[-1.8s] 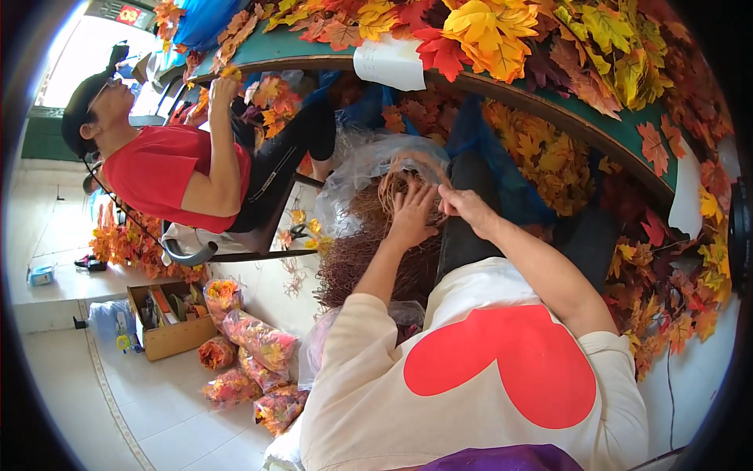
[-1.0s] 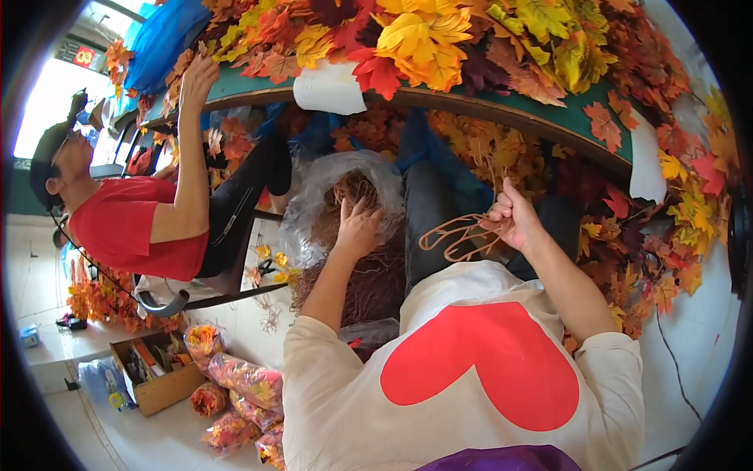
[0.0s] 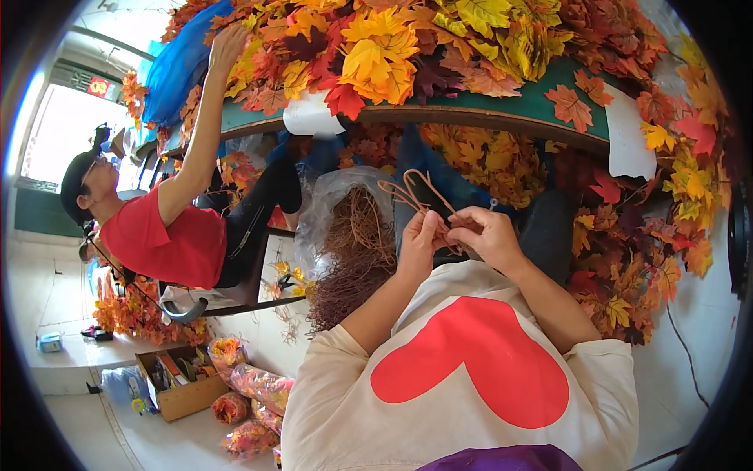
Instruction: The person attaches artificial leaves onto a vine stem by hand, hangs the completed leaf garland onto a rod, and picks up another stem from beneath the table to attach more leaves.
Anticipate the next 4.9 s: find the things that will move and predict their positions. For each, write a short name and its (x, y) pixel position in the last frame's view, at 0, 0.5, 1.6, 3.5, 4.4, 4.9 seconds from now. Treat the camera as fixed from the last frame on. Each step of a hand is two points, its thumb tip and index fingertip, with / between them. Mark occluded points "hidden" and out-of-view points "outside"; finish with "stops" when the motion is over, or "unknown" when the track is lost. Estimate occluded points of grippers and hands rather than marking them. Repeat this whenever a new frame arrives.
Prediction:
brown vine stem: (424, 203) (411, 230) (390, 255) (388, 234) (358, 220) (459, 218)
left hand: (429, 213)/(441, 220) (415, 233)/(417, 238) (315, 255)/(329, 250) (238, 282)/(243, 292) (240, 228)/(262, 177) (394, 227)/(403, 237)
right hand: (454, 236)/(454, 222) (431, 247)/(430, 248) (438, 232)/(450, 252) (519, 185)/(520, 175) (404, 156)/(384, 173) (484, 111)/(460, 138)

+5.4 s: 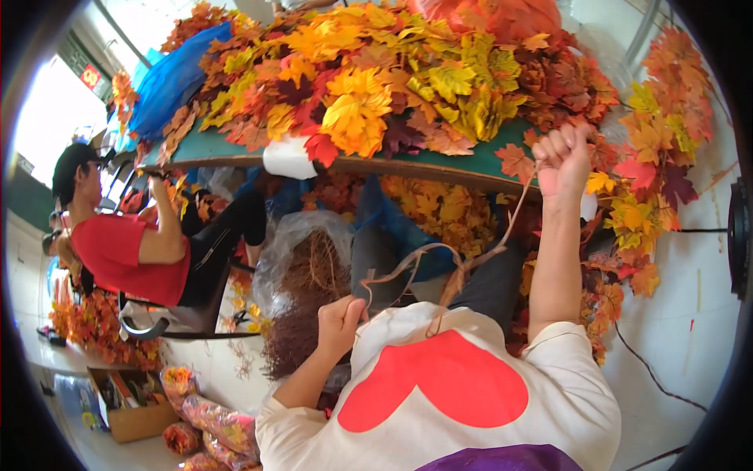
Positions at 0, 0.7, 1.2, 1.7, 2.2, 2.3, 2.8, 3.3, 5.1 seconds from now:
brown vine stem: (447, 257) (427, 229) (362, 298) (363, 290) (345, 307) (352, 299) (484, 218) (422, 171) (488, 195)
left hand: (362, 300)/(361, 313) (283, 276)/(291, 288) (282, 305)/(280, 312) (223, 316)/(235, 327) (223, 317)/(235, 332) (225, 312)/(240, 329) (455, 253)/(456, 239) (394, 128)/(409, 123) (499, 156)/(502, 156)
right hand: (585, 122)/(570, 146) (618, 122)/(589, 137) (459, 228)/(458, 225) (501, 224)/(508, 220) (397, 266)/(399, 255) (405, 246)/(404, 245) (504, 203)/(499, 195) (442, 224)/(430, 211) (614, 122)/(616, 124)

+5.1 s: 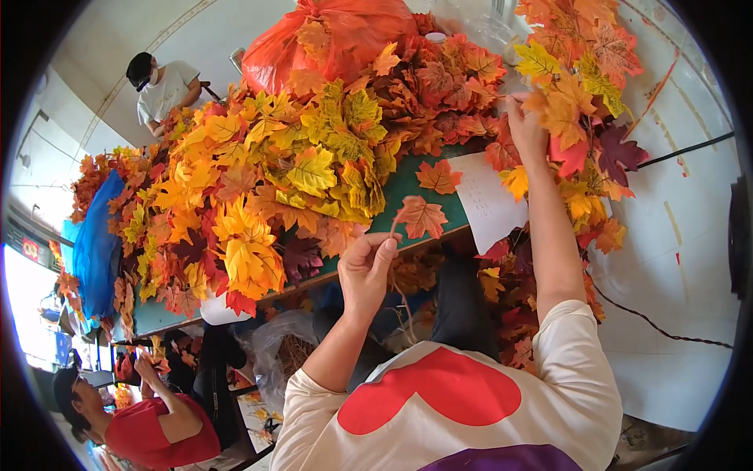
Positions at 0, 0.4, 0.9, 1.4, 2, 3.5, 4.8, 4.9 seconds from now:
brown vine stem: (398, 288) (409, 285) (397, 290) (404, 300) (405, 305) (329, 288) (389, 290) (384, 280)
coral-red maple leaf sprig: (502, 151) (438, 284) (423, 308) (428, 310) (434, 312) (340, 249) (395, 204) (391, 202)
left hand: (391, 242)/(395, 237) (390, 246)/(396, 243) (389, 273)/(396, 271) (400, 276)/(399, 271) (402, 292)/(402, 277) (342, 298)/(338, 298) (375, 256)/(376, 257) (373, 257)/(376, 259)
right hand: (508, 102)/(511, 102) (423, 255)/(428, 249) (406, 278)/(410, 267) (415, 275)/(416, 267) (413, 283)/(415, 279) (347, 206)/(343, 202) (381, 287)/(379, 277) (386, 272)/(386, 262)

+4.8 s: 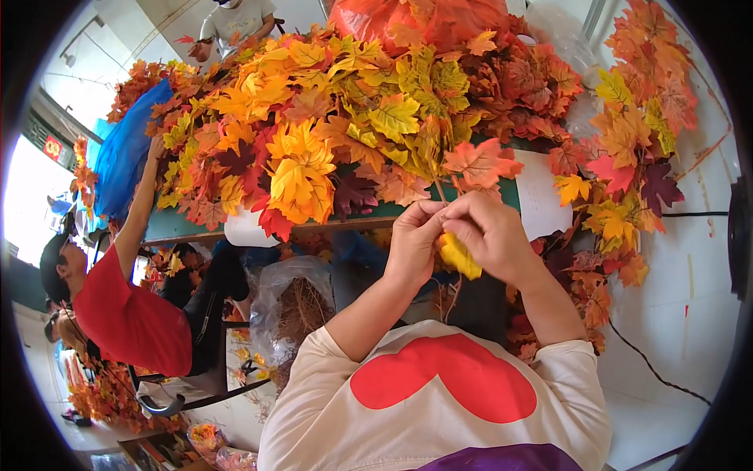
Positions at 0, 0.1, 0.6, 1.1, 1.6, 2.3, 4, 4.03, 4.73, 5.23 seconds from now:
brown vine stem: (449, 241) (446, 231) (438, 245) (440, 249) (441, 253) (441, 259) (440, 251) (441, 254) (440, 232) (462, 250)
coral-red maple leaf sprig: (480, 162) (475, 161) (453, 162) (449, 165) (448, 167) (450, 183) (448, 179) (446, 178) (462, 231) (488, 155)
yellow and orange leaf sprig: (460, 253) (461, 248) (461, 244) (463, 245) (465, 247) (467, 250) (467, 250) (468, 249) (464, 272) (486, 242)
left hand: (441, 207)/(441, 210) (439, 209)/(441, 212) (426, 211)/(430, 216) (427, 212)/(431, 218) (430, 213)/(432, 221) (437, 220)/(439, 224) (448, 229)/(450, 234) (447, 228)/(450, 234) (445, 241)/(449, 238) (451, 239)/(465, 234)

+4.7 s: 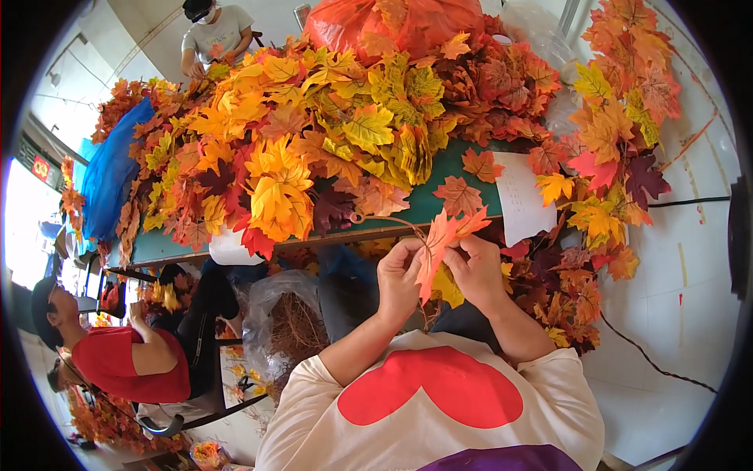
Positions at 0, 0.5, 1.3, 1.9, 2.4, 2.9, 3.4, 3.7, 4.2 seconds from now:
brown vine stem: (420, 241) (442, 258) (373, 238) (375, 227) (384, 225) (389, 225) (394, 224) stops
coral-red maple leaf sprig: (442, 239) (464, 159) (357, 168) (356, 157) (375, 161) (379, 161) (384, 160) (388, 159) (389, 170)
yellow and orange leaf sprig: (447, 280) (467, 248) (351, 226) (353, 212) (364, 212) (368, 210) (372, 208) stops
orange maple leaf sprig: hidden hidden hidden hidden hidden (478, 153) (482, 139) (485, 136) (487, 131)
left hand: (425, 249)/(430, 246) (431, 248)/(445, 241) (382, 250)/(387, 244) (386, 243)/(389, 237) (395, 245)/(397, 239) unknown
right hand: (442, 247)/(446, 246) (446, 215)/(442, 222) (448, 224)/(442, 223) (479, 134)/(481, 125) (485, 144)/(483, 141) (481, 130)/(484, 130) (490, 125)/(495, 123) (497, 116)/(498, 115) (497, 109)/(497, 109)

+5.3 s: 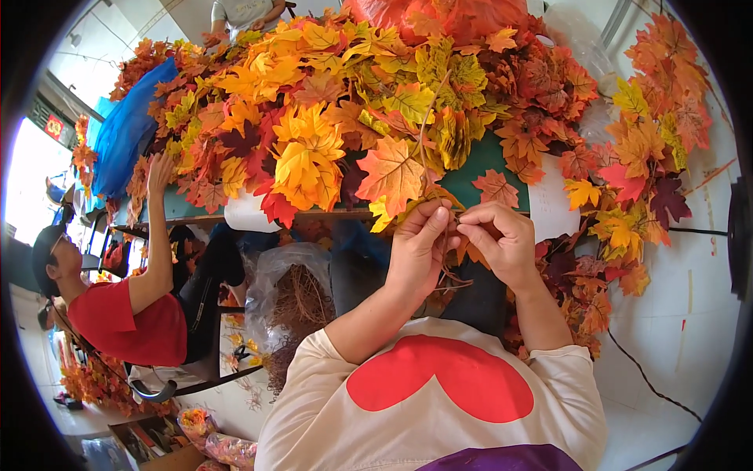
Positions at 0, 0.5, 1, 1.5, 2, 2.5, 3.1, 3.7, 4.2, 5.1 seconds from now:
brown vine stem: (447, 235) (447, 235) (297, 211) (246, 288) (283, 285) (361, 277) (422, 271) (435, 322) (436, 300) (435, 269)
yellow and orange leaf sprig: (391, 180) (393, 181) (283, 249) (234, 310) (253, 296) (300, 249) (373, 186) (382, 246) (394, 211) (386, 210)
orange maple leaf sprig: (473, 245) (472, 246) (372, 282) (359, 292) (347, 301) (385, 286) (440, 252) (435, 263) (440, 235) (448, 218)
red-orange maple leaf sprig: hidden hidden hidden hidden hidden hidden hidden (589, 168) (576, 158) (459, 298)
left hand: (438, 210)/(444, 203) (442, 212)/(448, 205) (325, 272)/(332, 261) (276, 318)/(281, 315) (303, 323)/(302, 314) (355, 273)/(357, 254) (415, 283)/(424, 267) (416, 285)/(426, 279) (413, 253)/(422, 248) (426, 252)/(432, 244)
right hand: (465, 227)/(468, 222) (467, 226)/(469, 221) (356, 257)/(352, 253) (298, 297)/(286, 289) (321, 283)/(311, 280) (368, 266)/(363, 262) (439, 223)/(436, 219) (443, 253)/(436, 244) (575, 135)/(582, 136) (448, 263)/(452, 243)

